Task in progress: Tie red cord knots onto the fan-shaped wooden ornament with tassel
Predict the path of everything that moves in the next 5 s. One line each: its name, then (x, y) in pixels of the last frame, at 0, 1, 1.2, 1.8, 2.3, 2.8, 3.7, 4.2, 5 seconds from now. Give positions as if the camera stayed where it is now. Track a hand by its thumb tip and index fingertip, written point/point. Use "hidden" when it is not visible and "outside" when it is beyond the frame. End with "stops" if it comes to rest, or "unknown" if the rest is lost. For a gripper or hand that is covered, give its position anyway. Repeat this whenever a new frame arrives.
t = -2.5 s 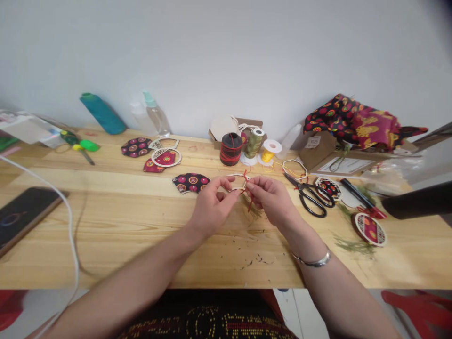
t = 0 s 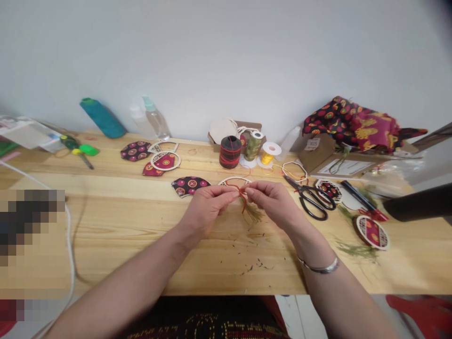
left hand: (241, 191)/(240, 194) (239, 189)/(237, 192) (240, 190)/(238, 194) (239, 188)/(233, 197) (241, 191)/(238, 199) (241, 191)/(237, 203) (241, 194)/(240, 201) (241, 192)/(240, 198) (243, 204)/(249, 211)
right hand: (243, 190)/(240, 195) (238, 205)/(237, 207) (238, 202)/(238, 205) (256, 185)/(254, 201) (234, 198)/(243, 191) (239, 191)/(236, 195) (238, 192)/(245, 195) (245, 187)/(248, 194) (243, 186)/(250, 194)

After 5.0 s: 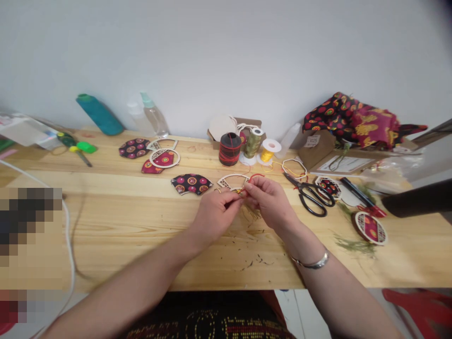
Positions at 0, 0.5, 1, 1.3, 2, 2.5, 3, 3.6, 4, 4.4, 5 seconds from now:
left hand: (243, 200)/(249, 207) (241, 197)/(243, 181) (239, 197)/(243, 193) (241, 197)/(245, 198) (247, 196)/(246, 197) (244, 196)/(245, 192) (241, 197)/(243, 200) (240, 189)/(239, 192) (239, 186)/(236, 188) (237, 185)/(234, 189) (243, 191)/(243, 193)
right hand: (243, 183)/(250, 190) (240, 189)/(246, 194) (239, 191)/(244, 196) (240, 191)/(247, 195) (242, 190)/(247, 194) (241, 191)/(248, 195) (238, 192)/(245, 195) (243, 190)/(246, 197) (240, 200)/(239, 203) (233, 212)/(236, 217) (237, 187)/(237, 192)

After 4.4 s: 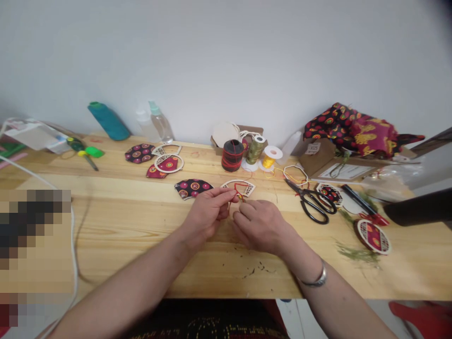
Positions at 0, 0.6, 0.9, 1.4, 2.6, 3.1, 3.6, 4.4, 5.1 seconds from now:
red and yellow knotting cord: (238, 195) (241, 195) (245, 195) (243, 196) (246, 195) (246, 196) (247, 196) (247, 198) (246, 194)
left hand: (240, 191)/(237, 195) (246, 197)/(246, 199) (247, 200)/(247, 202) (246, 198)/(245, 203) (248, 199)/(243, 206) (248, 198)/(242, 205) (247, 197)/(244, 203) (245, 206)/(250, 206) (247, 202)/(247, 188)
right hand: (236, 218)/(238, 222) (241, 193)/(240, 198) (242, 195)/(247, 199) (245, 188)/(241, 198) (247, 193)/(249, 198) (247, 189)/(249, 204) (246, 194)/(250, 201) (246, 190)/(249, 198) (243, 194)/(246, 200)

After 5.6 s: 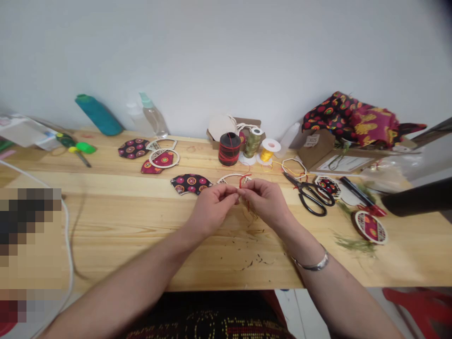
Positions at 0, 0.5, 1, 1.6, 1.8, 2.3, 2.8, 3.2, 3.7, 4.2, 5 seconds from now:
left hand: (240, 195)/(243, 198) (243, 194)/(244, 193) (238, 187)/(238, 192) (237, 185)/(236, 187) (237, 186)/(236, 188) (241, 188)/(241, 189) (242, 191)/(241, 195) (242, 189)/(241, 196) (247, 198)/(245, 201) (241, 200)/(245, 202) (246, 198)/(251, 191)
right hand: (238, 190)/(241, 195) (239, 188)/(243, 194) (242, 188)/(241, 194) (234, 200)/(232, 203) (234, 205)/(232, 208) (242, 180)/(235, 190) (238, 189)/(243, 194) (243, 185)/(247, 194) (246, 184)/(247, 191) (242, 183)/(247, 193) (241, 188)/(245, 195)

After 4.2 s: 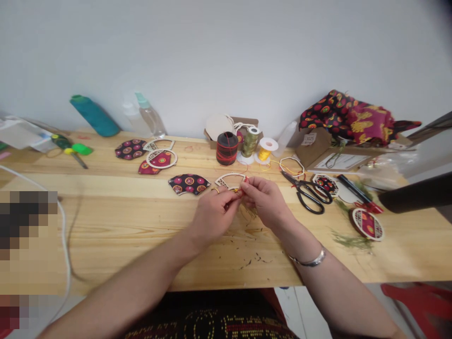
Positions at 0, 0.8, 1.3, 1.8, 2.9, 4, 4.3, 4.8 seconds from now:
red and yellow knotting cord: (241, 191) (241, 192) (241, 189) (242, 191) (233, 187) (239, 191) (238, 188) (237, 187)
left hand: (239, 199)/(243, 201) (243, 197)/(248, 190) (239, 195)/(243, 193) (241, 193)/(242, 193) (234, 187)/(232, 189) (240, 191)/(240, 195) stops
right hand: (239, 183)/(245, 193) (239, 187)/(243, 194) (237, 188)/(242, 193) (237, 187)/(241, 192) (234, 200)/(233, 204) (240, 180)/(236, 191) (232, 191)/(231, 193) (236, 188)/(237, 191)

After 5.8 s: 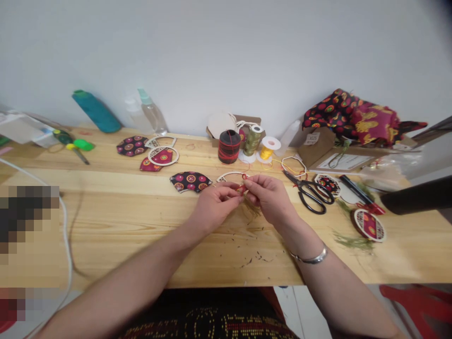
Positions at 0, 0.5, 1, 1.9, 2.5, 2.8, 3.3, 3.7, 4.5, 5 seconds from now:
red and yellow knotting cord: (244, 186) (241, 187) (240, 187) (238, 187) (234, 187) (233, 187) (236, 189) (237, 188) (243, 187) (244, 188)
left hand: (245, 197)/(247, 199) (237, 192)/(238, 178) (244, 192)/(247, 190) (240, 189)/(239, 192) (238, 184)/(236, 188) (236, 186)/(233, 188) (240, 187)/(240, 190) (241, 189)/(239, 194) (244, 190)/(242, 194) (241, 197)/(244, 199)
right hand: (243, 181)/(245, 188) (241, 182)/(244, 188) (238, 185)/(241, 189) (242, 189)/(238, 189) (236, 196)/(236, 197) (234, 205)/(232, 208) (236, 183)/(233, 189) (235, 186)/(241, 191) (246, 181)/(246, 187) (242, 180)/(247, 189)

